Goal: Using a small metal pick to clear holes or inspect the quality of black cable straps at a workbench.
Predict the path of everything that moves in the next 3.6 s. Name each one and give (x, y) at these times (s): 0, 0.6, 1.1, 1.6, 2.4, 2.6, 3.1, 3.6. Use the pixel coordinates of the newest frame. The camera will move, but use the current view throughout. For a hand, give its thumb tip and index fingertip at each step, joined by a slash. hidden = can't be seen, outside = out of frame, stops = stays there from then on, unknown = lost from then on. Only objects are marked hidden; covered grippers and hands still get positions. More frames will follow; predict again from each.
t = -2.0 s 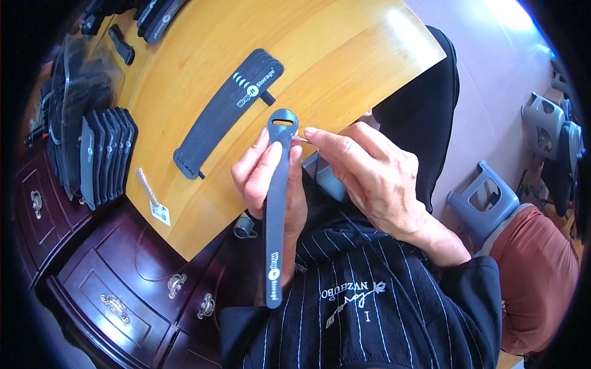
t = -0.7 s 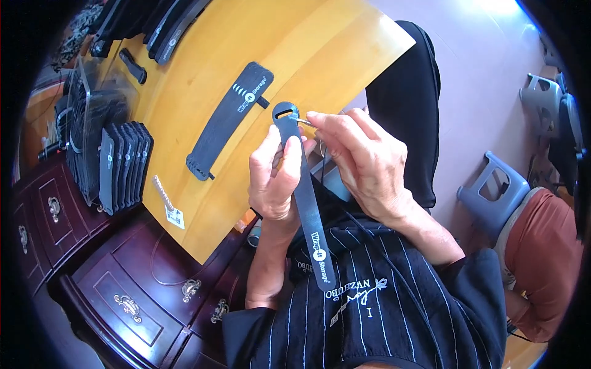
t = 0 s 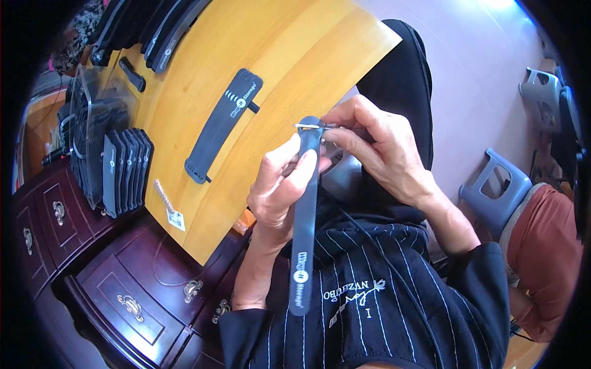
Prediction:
small metal pick: (317, 126) (317, 131) (322, 145) (308, 147) (280, 139) (276, 132) (279, 52) (351, 77)
thin stack of black cable straps: (304, 214) (238, 175) (240, 187) (227, 165) (204, 155) (218, 111) (284, 114) (179, 111)
left hand: (322, 164)/(322, 157) (313, 143)/(293, 127) (317, 163)/(300, 143) (307, 151)/(313, 145) (299, 156)/(310, 151) (286, 142)/(302, 144) (328, 201)/(328, 209) (226, 148)/(242, 139)
right hand: (333, 137)/(331, 122) (346, 153)/(337, 129) (345, 148)/(334, 134) (338, 157)/(334, 140) (310, 147)/(308, 125) (309, 143)/(307, 123) (299, 60)/(300, 46) (302, 147)/(304, 70)

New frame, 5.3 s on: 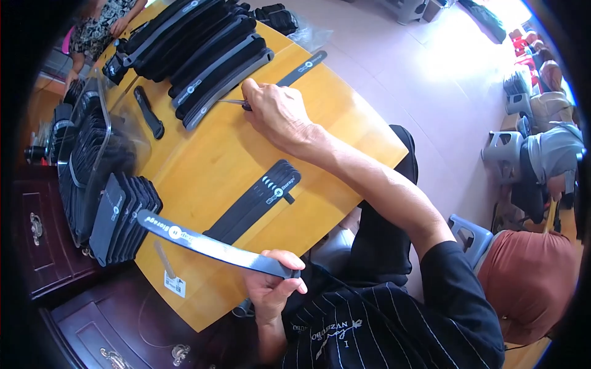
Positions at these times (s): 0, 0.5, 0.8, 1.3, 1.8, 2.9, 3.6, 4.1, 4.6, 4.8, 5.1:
small metal pick: (238, 101) (235, 110) (318, 201) (328, 239) (322, 240) (308, 239) (318, 225) (334, 228) (339, 242) (344, 243) (327, 227)
thin stack of black cable straps: (224, 253) (223, 256) (227, 251) (263, 252) (274, 287) (303, 295) (307, 302) (243, 229) (244, 254) (241, 261) (246, 231)
black cable strap: (288, 78) (278, 83) (269, 92) stops
left hand: (301, 282)/(289, 257) (266, 274)/(262, 244) (253, 248)/(251, 221) (295, 238)/(289, 216) (303, 245)/(281, 239) (302, 250)/(305, 250) (324, 252)/(320, 250) (294, 234)/(288, 217) (332, 240)/(328, 234) (330, 240)/(328, 240) (325, 246)/(329, 247)
right hand: (251, 106)/(257, 98) (223, 125)/(247, 105) (331, 214)/(333, 205) (338, 247)/(334, 236) (337, 246)/(330, 235) (319, 249)/(311, 238) (330, 231)/(322, 216) (347, 239)/(343, 228) (354, 249)/(353, 238) (354, 249)/(350, 233) (345, 233)/(336, 215)

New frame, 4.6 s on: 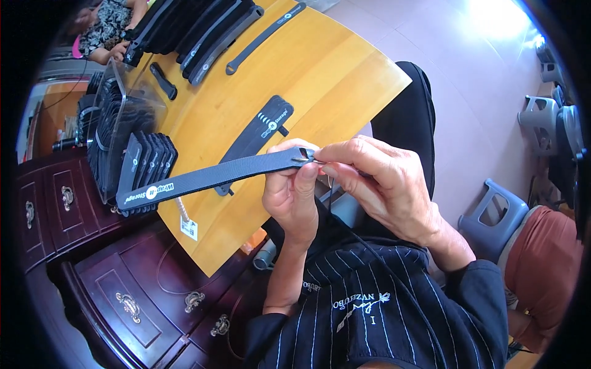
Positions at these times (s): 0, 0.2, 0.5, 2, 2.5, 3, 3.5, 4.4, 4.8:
small metal pick: (315, 161) (320, 162) (306, 149) (325, 131) outside (345, 10) (263, 54) (250, 66) (306, 138)
thin stack of black cable straps: (220, 174) (218, 182) (228, 156) (216, 137) (325, 159) (255, 145) (244, 146) (201, 161) (205, 167)
black cable strap: hidden hidden hidden hidden (356, 33) (327, 30) (300, 30) (277, 46) (271, 56)
left hand: (313, 163)/(310, 158) (312, 164)/(311, 165) (311, 173)/(317, 176) (245, 162)/(277, 165) (319, 246)/(325, 262) (296, 216)/(305, 229) (242, 206)/(282, 206) (219, 208)/(238, 190) (243, 176)/(242, 149)
right hand: (333, 171)/(331, 158) (332, 171)/(326, 152) (327, 156)/(315, 135) (302, 192)/(293, 115) outside (349, 20)/(359, 17) (279, 66)/(285, 58) (246, 86)/(261, 67) (319, 146)/(326, 145)

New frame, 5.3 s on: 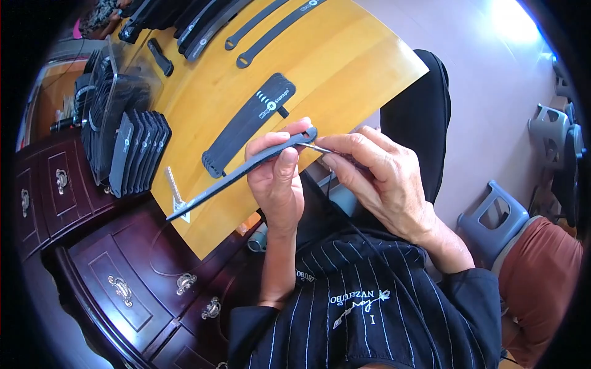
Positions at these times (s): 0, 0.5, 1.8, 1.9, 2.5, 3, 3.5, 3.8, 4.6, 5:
small metal pick: (320, 149) (315, 153) (314, 149) (314, 149) (322, 142) (320, 142) (317, 142) (319, 146) (326, 159) (325, 145)
thin stack of black cable straps: (242, 171) (242, 185) (241, 188) (241, 188) (296, 210) (309, 214) (328, 210) (327, 213) (258, 229) (230, 169)
left hand: (291, 150)/(278, 133) (292, 152)/(283, 142) (293, 150)/(284, 141) (292, 150)/(284, 142) (308, 155)/(309, 145) (310, 161)/(310, 150) (313, 162)/(315, 149) (313, 163)/(315, 150) (312, 179)/(305, 170) (336, 154)/(336, 158)
right hand: (333, 163)/(331, 148) (334, 166)/(327, 146) (335, 159)/(325, 143) (333, 158)/(325, 143) (344, 148)/(336, 135) (344, 150)/(341, 140) (340, 148)/(341, 138) (337, 152)/(335, 143) (344, 167)/(328, 149) (356, 177)/(349, 139)

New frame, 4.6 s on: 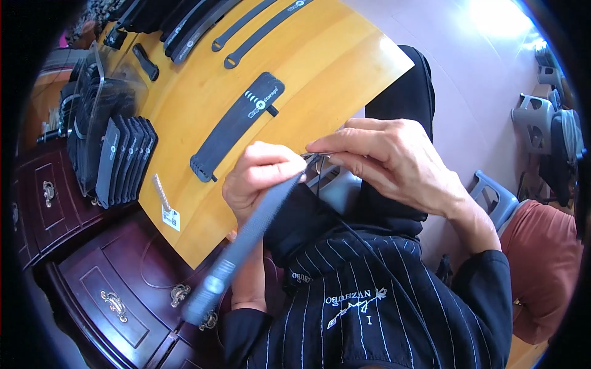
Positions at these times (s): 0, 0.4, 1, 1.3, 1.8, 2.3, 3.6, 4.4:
small metal pick: (319, 154) (318, 139) (334, 146) (317, 156) (302, 131) hidden outside (280, 47)
thin stack of black cable straps: (253, 231) (221, 169) (224, 152) (231, 145) (213, 140) (224, 148) (254, 148) (228, 148)
black cable strap: hidden hidden hidden hidden hidden (276, 128) (412, 11) (312, 30)
left hand: (306, 176)/(298, 166) (330, 147)/(329, 152) (331, 154)/(334, 161) (319, 162)/(322, 163) (308, 154)/(316, 164) (308, 191)/(307, 207) (304, 237)/(297, 240) (277, 201)/(276, 212)
right hand: (338, 161)/(321, 143) (351, 170)/(342, 132) (357, 153)/(346, 140) (345, 172)/(337, 153) (333, 145)/(318, 123) (298, 93)/(269, 74) (407, 7)/outside (284, 60)/(295, 41)

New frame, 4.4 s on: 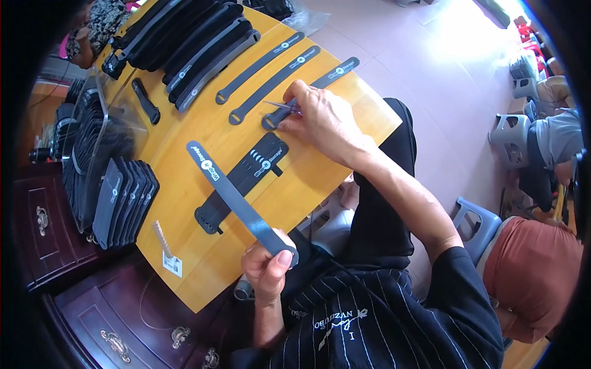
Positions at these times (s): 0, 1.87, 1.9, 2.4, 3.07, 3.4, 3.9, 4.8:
small metal pick: (284, 106) (324, 210) (324, 210) (322, 208) (321, 207) (331, 205) (322, 196) hidden
thin stack of black cable straps: (240, 206) (248, 234) (249, 234) (254, 236) (256, 240) (262, 250) (272, 259) (253, 263)
black cable strap: (312, 89) (287, 103) stops
left hand: (288, 253)/(286, 262) (299, 207)/(294, 196) (299, 207)/(294, 196) (300, 210)/(296, 199) (303, 210)/(296, 200) (311, 210)/(308, 201) (301, 205)/(303, 196) (298, 210)/(294, 204)
right hand: (288, 119)/(298, 102) (337, 219)/(336, 206) (336, 219)/(336, 207) (339, 217)/(335, 204) (343, 216)/(337, 205) (348, 208)/(345, 202) (337, 192)/(341, 187) (326, 206)/(328, 201)

